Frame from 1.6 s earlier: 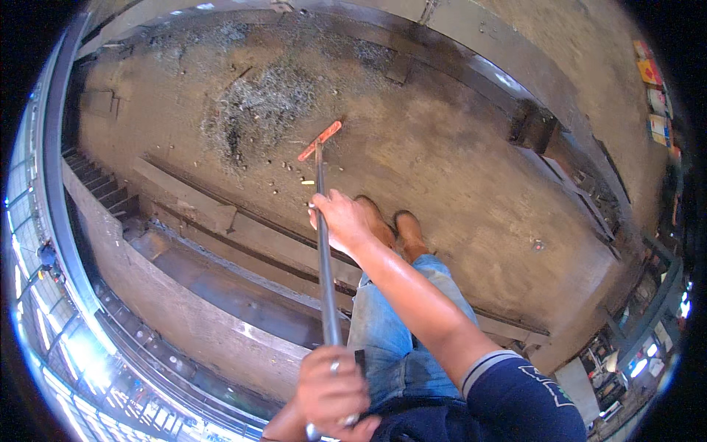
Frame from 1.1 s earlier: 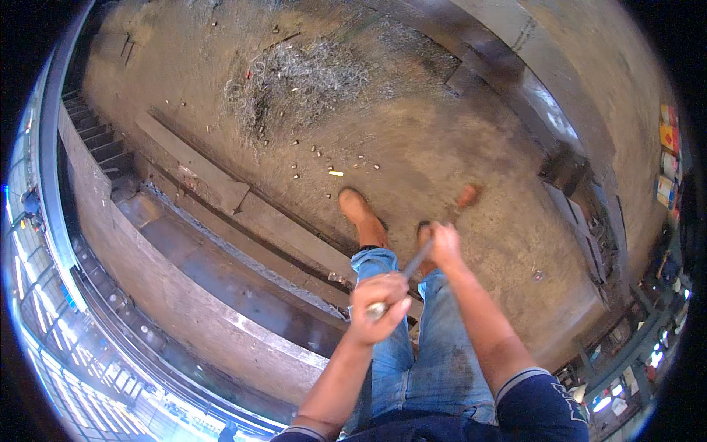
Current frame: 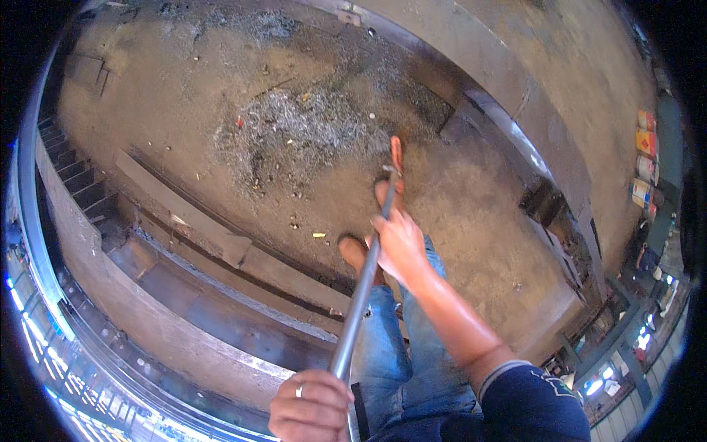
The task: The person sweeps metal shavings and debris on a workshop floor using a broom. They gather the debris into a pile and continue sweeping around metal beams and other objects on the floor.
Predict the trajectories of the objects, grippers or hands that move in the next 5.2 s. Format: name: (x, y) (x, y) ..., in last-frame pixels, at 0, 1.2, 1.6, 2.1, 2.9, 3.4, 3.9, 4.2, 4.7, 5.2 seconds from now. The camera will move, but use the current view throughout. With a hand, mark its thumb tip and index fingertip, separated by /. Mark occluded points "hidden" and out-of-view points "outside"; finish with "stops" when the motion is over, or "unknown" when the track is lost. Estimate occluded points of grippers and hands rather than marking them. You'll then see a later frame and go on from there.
broom with orange head and metal handle: (377, 243) (422, 209) (418, 214) (377, 210) (405, 158) (442, 94) (438, 85) (397, 86) (332, 94) (263, 102)
left hand: (349, 426)/(345, 414) (441, 350)/(418, 346) (432, 359)/(410, 345) (410, 384)/(383, 374) (376, 237)/(351, 241) (463, 51)/(399, 81) (430, 6)/(405, 37) outside/(276, 106) (138, 122)/(166, 158) (121, 175)/(143, 194)
right hand: (377, 237)/(383, 226) (418, 207)/(422, 202) (415, 204)/(419, 200) (370, 198)/(373, 191) (408, 160)/(415, 160) (419, 122)/(419, 119) (420, 115)/(422, 114) (387, 119)/(386, 115) (360, 117)/(359, 117) (313, 109)/(313, 109)

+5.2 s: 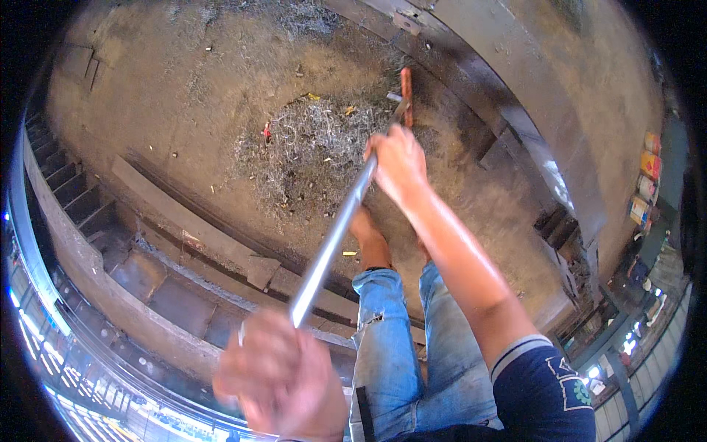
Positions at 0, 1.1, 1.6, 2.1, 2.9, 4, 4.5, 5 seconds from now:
broom with orange head and metal handle: (363, 180) (347, 191) (184, 321) (460, 283) (509, 254) (293, 232) (235, 163) (282, 260)
left hand: (254, 399)/(281, 387) (251, 337)/(274, 336) unknown
right hand: (382, 155)/(380, 153) (374, 153)/(376, 155) (217, 273)/(223, 270) (460, 260)/(468, 256) (467, 194)/(463, 193) (336, 170)/(326, 166) (289, 107)/(285, 106) (335, 193)/(338, 185)

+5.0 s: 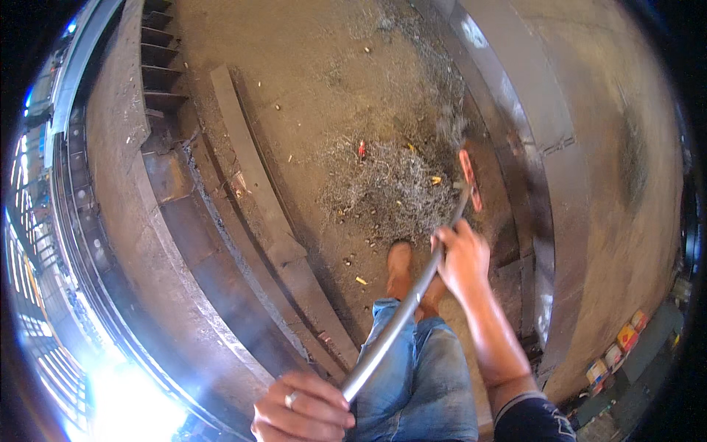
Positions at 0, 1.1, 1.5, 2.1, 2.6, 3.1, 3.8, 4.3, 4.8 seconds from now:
broom with orange head and metal handle: (434, 263) (518, 439) outside outside (349, 420) (320, 389) (302, 376) (325, 384) (329, 406)
left hand: (282, 394)/(285, 405) outside (367, 435)/(367, 433) outside outside outside outside outside outside
right hand: (443, 241)/(447, 237) (497, 441)/(505, 433) outside/(415, 440) outside/(366, 441) (349, 423)/(349, 416) (324, 393)/(323, 386) (306, 382)/(305, 373) (329, 387)/(328, 380) (333, 411)/(330, 402)

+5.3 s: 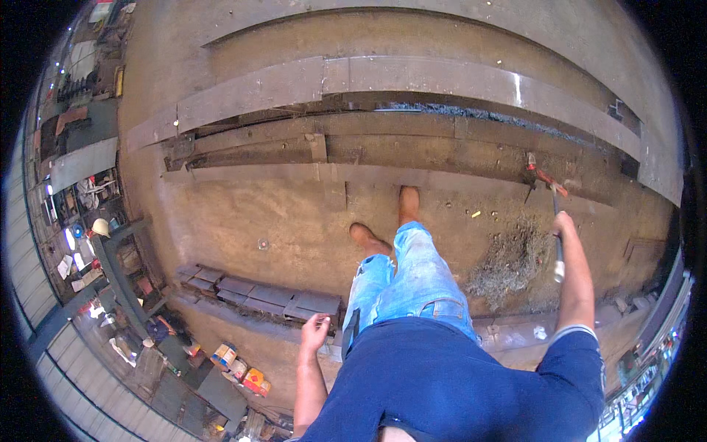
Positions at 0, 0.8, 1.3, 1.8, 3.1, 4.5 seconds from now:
broom with orange head and metal handle: (557, 215) (371, 265) (456, 280) (402, 282) (454, 277) (469, 267)
left hand: (329, 315)/(327, 313) (318, 325)/(316, 320) (335, 360)/(336, 361) (359, 344)/(356, 342) (391, 325)/(388, 324) (428, 313)/(425, 313)
right hand: (555, 221)/(557, 220) (377, 273)/(374, 261) (463, 296)/(459, 281) (407, 291)/(407, 283) (451, 286)/(447, 281) (467, 303)/(471, 296)

